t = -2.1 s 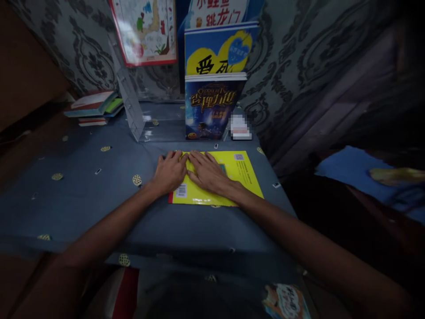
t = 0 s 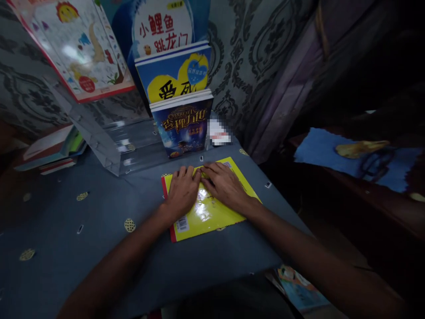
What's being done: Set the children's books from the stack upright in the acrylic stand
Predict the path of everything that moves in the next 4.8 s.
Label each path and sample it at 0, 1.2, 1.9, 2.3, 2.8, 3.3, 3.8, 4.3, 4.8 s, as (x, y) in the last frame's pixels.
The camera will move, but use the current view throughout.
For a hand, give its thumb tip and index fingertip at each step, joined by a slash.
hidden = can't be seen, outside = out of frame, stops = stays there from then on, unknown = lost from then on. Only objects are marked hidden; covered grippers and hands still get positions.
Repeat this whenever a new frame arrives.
left hand: (195, 180)/(198, 174) (215, 175)/(214, 167) (219, 177)/(229, 167) (232, 180)/(237, 171) (240, 190)/(244, 180) (255, 209)/(254, 195) (260, 218)/(258, 204) (259, 226)/(263, 214) (240, 241)/(250, 224)
right hand: (202, 177)/(199, 172) (232, 163)/(220, 162) (235, 164)/(221, 161) (237, 164)/(220, 159) (234, 166)/(219, 160) (233, 165)/(220, 163) (233, 174)/(220, 165) (237, 181)/(225, 171) (256, 206)/(240, 190)

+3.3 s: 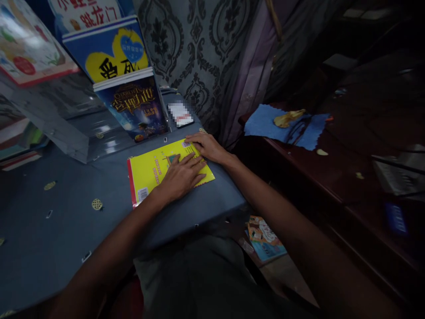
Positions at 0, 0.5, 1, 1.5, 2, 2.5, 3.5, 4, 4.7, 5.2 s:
left hand: (204, 175)/(207, 165) (206, 182)/(208, 172) (205, 187)/(211, 179) (190, 201)/(201, 188) (140, 225)/(146, 205) (136, 225)/(141, 210) (141, 198)/(141, 197) (144, 189)/(139, 183) (135, 173)/(137, 167) (133, 173)/(135, 162)
right hand: (192, 143)/(181, 142) (192, 151)/(182, 144) (195, 156)/(186, 149) (207, 174)/(195, 163) (206, 174)/(195, 164) (136, 218)/(123, 214) (138, 186)/(125, 188) (138, 178)/(127, 174) (137, 171)/(131, 165) (144, 171)/(138, 162)

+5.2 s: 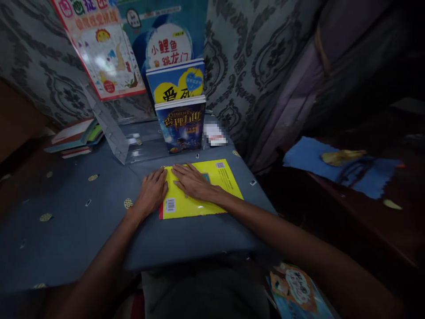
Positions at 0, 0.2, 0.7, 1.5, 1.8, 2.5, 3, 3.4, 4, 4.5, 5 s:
yellow children's workbook: (199, 188) (199, 188) (203, 190) (199, 197) (196, 212) (192, 239) (155, 180) (156, 178) (175, 198) stops
left hand: (165, 181)/(168, 171) (165, 181)/(167, 171) (198, 179)/(197, 170) (212, 194)/(216, 181) (209, 248)/(210, 210) (180, 263)/(190, 240) (123, 170)/(132, 176) (118, 150)/(132, 153) (153, 179)/(150, 171) (151, 180)/(151, 176) (151, 179)/(153, 172)
right hand: (175, 182)/(170, 172) (187, 182)/(183, 171) (221, 174)/(219, 164) (222, 186)/(218, 174) (225, 210)/(222, 192) (234, 233)/(221, 223) (184, 190)/(179, 185) (187, 179)/(185, 178) (191, 192)/(190, 180) (195, 188)/(191, 176) (159, 186)/(150, 179)

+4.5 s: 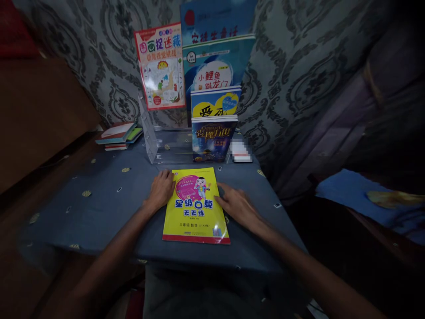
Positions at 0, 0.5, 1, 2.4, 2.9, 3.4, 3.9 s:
left hand: (174, 181)/(174, 178) (174, 181)/(176, 174) (172, 181)/(176, 175) (207, 179)/(211, 174) (211, 179)/(215, 173) (207, 173)/(212, 171) (205, 173)/(210, 170)
right hand: (214, 197)/(211, 185) (179, 188)/(172, 180) (175, 183)/(172, 178) (219, 172)/(211, 166) (220, 173)/(211, 165) (214, 173)/(205, 165) (211, 171)/(203, 162)

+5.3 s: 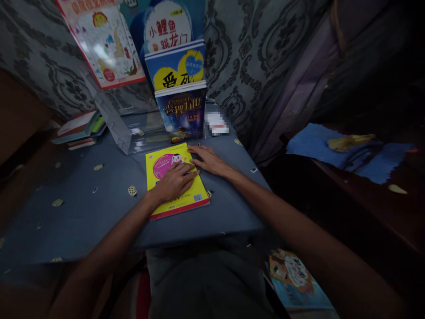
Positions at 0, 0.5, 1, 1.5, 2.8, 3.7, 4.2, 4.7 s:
left hand: (193, 179)/(201, 174) (198, 203)/(209, 197) (197, 208)/(209, 207) (192, 211)/(210, 207) (150, 225)/(162, 220) (157, 180)/(162, 172) (153, 161)/(156, 156) (150, 160)/(151, 153)
right hand: (191, 160)/(185, 147) (190, 162)/(184, 153) (194, 183)/(188, 167) (202, 198)/(193, 179) (185, 218)/(174, 202) (171, 165)/(172, 152) (178, 154)/(181, 142) (180, 154)/(180, 143)

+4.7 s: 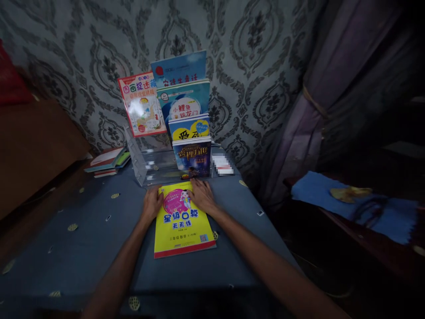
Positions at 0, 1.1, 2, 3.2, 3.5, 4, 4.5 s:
yellow children's workbook: (181, 218) (183, 219) (181, 218) (165, 209) (158, 198) (152, 192) (144, 175)
left hand: (161, 193)/(163, 186) (167, 190)/(166, 191) (166, 187)/(170, 190) (142, 195)/(149, 192) (132, 193)/(140, 185) (124, 192)/(131, 183) (120, 181)/(124, 177)
right hand: (189, 190)/(189, 180) (190, 183)/(187, 178) (181, 188)/(177, 190) (176, 201)/(176, 202) (169, 195)/(168, 194) (165, 191)/(164, 185) (159, 175)/(156, 171)

